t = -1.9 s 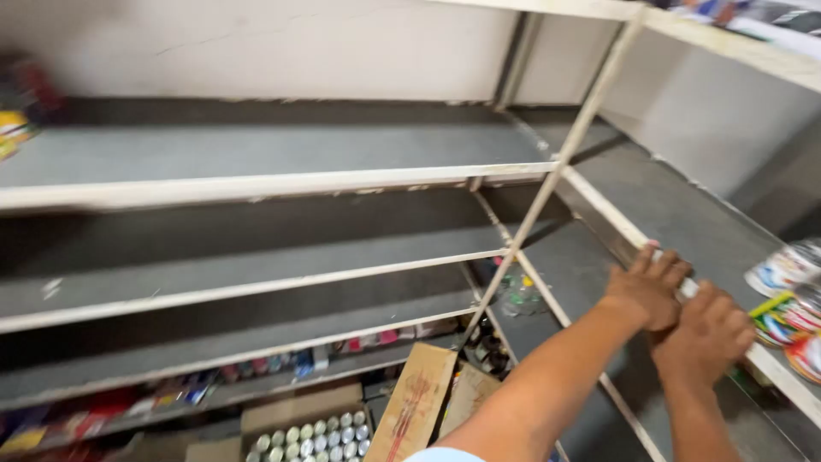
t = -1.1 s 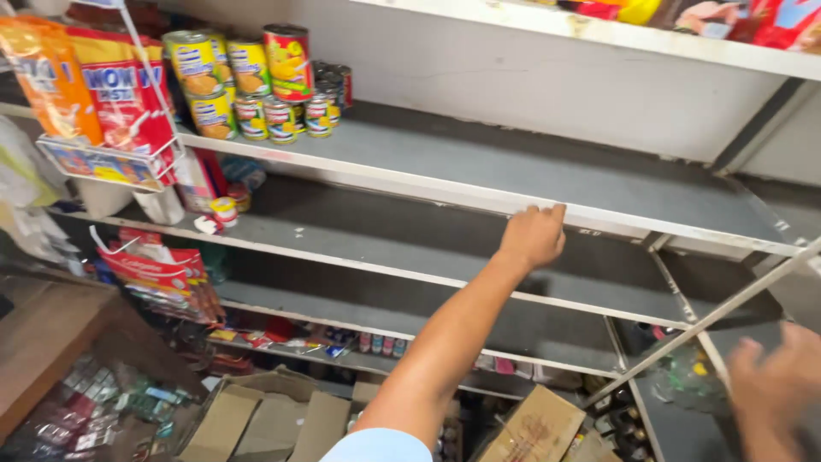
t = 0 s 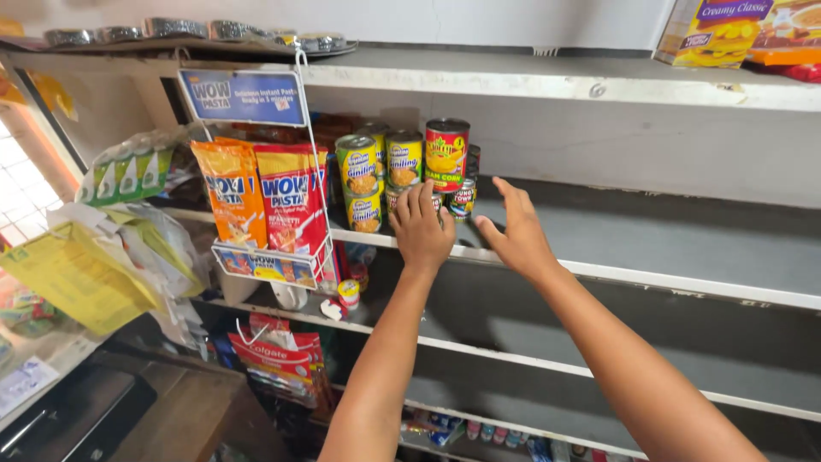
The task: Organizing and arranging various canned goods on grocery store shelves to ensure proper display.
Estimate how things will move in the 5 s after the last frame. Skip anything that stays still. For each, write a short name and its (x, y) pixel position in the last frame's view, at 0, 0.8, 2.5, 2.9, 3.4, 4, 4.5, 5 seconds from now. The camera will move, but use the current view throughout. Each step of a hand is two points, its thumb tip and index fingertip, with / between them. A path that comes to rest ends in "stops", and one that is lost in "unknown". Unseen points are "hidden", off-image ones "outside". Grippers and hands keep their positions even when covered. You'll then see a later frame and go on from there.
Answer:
red and yellow corn can: (446, 154) (505, 215) outside outside outside outside outside outside
left hand: (444, 211)/(427, 182) (441, 218)/(426, 192) (500, 272)/(483, 246) (740, 352)/(741, 300) outside outside outside outside
right hand: (480, 219)/(496, 179) (491, 216)/(533, 207) outside outside outside outside outside outside

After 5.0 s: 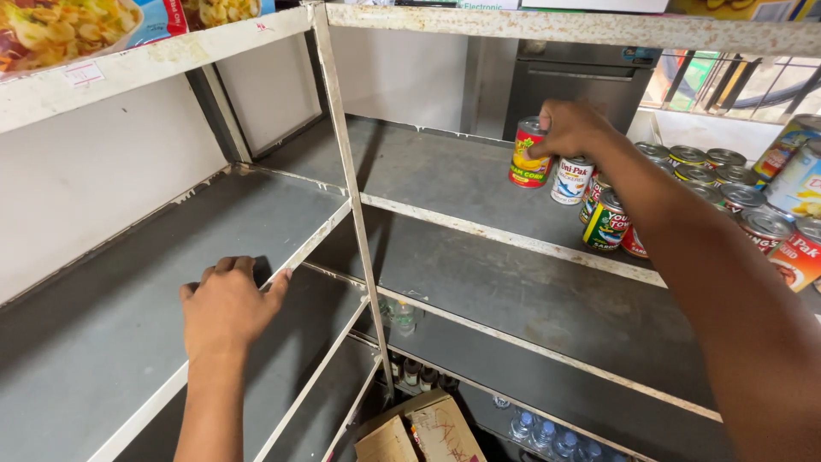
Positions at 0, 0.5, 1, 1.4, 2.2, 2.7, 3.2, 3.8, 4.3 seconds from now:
red and yellow corn can: (531, 153) (539, 136) stops
left hand: (285, 274)/(248, 272) (286, 271)/(249, 275) (285, 271)/(248, 267) (272, 291)/(250, 283) outside unknown
right hand: (529, 158)/(548, 128) (537, 141)/(554, 112) (546, 120)/(559, 87) (507, 179)/(517, 145) outside unknown

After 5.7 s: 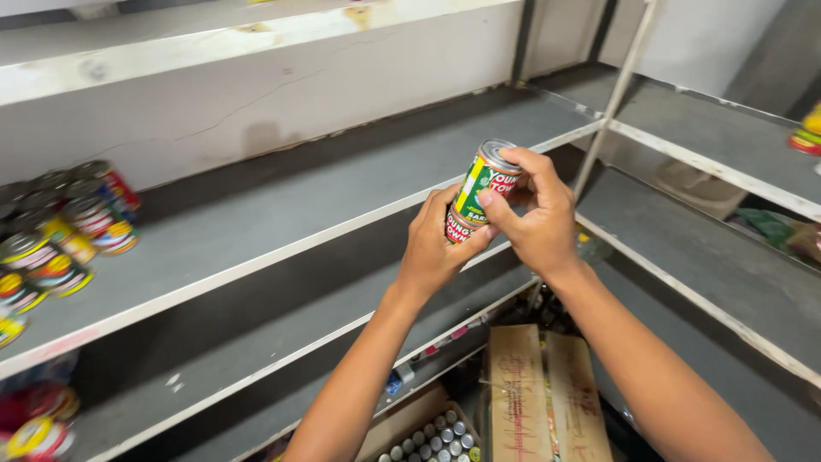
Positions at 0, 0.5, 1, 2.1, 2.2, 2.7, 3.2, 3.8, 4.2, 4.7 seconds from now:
green Young's Town sardine can: (488, 184) (616, 165) (768, 134) outside outside outside outside outside outside outside
green Young's Town sardine can: (462, 227) (620, 180) (813, 144) outside outside stops
left hand: (492, 233)/(465, 185) (618, 206)/(592, 172) (773, 174)/(740, 147) outside outside outside outside outside/(797, 158) outside/(794, 150) outside/(795, 154)
right hand: (484, 196)/(503, 156) (621, 189)/(667, 134) (714, 177)/(738, 153) (720, 167)/(736, 169) (717, 168)/(732, 170) (715, 170)/(741, 155) (717, 172)/(735, 167) stops

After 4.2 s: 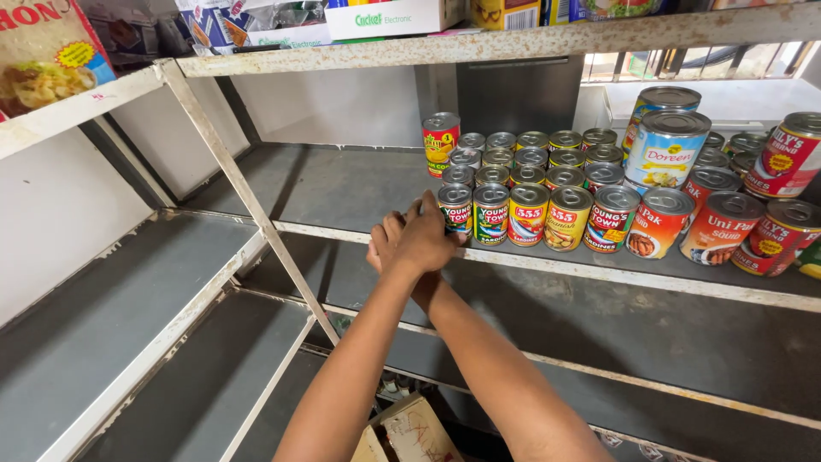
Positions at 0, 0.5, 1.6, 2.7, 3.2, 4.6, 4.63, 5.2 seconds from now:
left hand: (466, 242)/(421, 194) (468, 238)/(423, 199) outside unknown
right hand: (373, 244)/(384, 234) (379, 241)/(391, 230) (288, 315)/(301, 281) unknown

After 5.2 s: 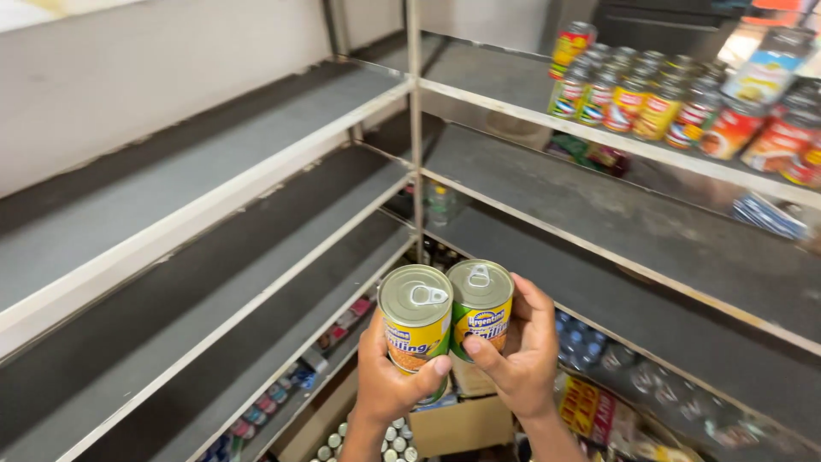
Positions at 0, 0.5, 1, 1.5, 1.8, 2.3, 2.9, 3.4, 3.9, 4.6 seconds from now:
yellow Argentina giniling can: (478, 309) (604, 332) (648, 309) (612, 272) (605, 213) (699, 37) (700, 36) (703, 12) stops
yellow Argentina giniling can: (416, 318) (540, 322) (593, 287) (567, 242) (560, 196) (607, 127) (611, 122) (613, 120) (631, 92) (689, 57)
yellow Argentina giniling can: (432, 389) (541, 391) (543, 327) (544, 279) (545, 250) (587, 181) (587, 175) (588, 174) (589, 167) (586, 167)
left hand: (444, 361)/(426, 301) (571, 357)/(549, 309) (619, 313)/(604, 272) (591, 255)/(581, 220) (578, 214)/(570, 182) (622, 143)/(604, 113) (626, 134)/(607, 107) (629, 131)/(610, 108) (627, 139)/(611, 111) (623, 137)/(610, 109)
right hand: (473, 342)/(511, 276) (597, 357)/(642, 309) (637, 330)/(692, 293) (606, 291)/(642, 262) (594, 229)/(629, 202) (688, 52)/(738, 24) (686, 40)/(728, 17) (664, 24)/(682, 6) (620, 82)/(634, 65) (676, 45)/(701, 26)

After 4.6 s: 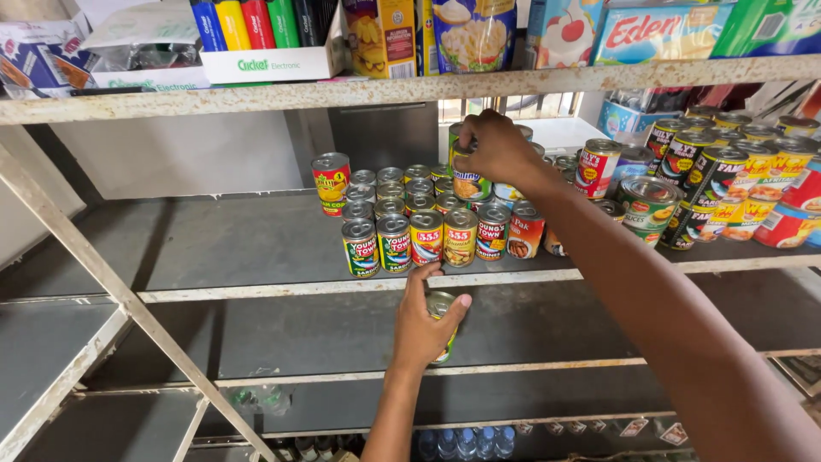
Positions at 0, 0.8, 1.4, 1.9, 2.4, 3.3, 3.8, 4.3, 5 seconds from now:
yellow Argentina giniling can: (440, 325) (466, 323) (508, 183) (492, 183) (492, 179) (493, 198) (493, 198) hidden hidden
left hand: (468, 296)/(435, 263) (440, 286)/(423, 251) (493, 246)/(473, 221) (489, 242)/(476, 217) (487, 246)/(472, 213) outside/(440, 446) outside outside outside
right hand: (458, 167)/(470, 145) (463, 355)/(450, 280) (502, 192)/(516, 158) (496, 191)/(498, 156) (498, 204)/(523, 157) outside/(565, 446) outside outside outside

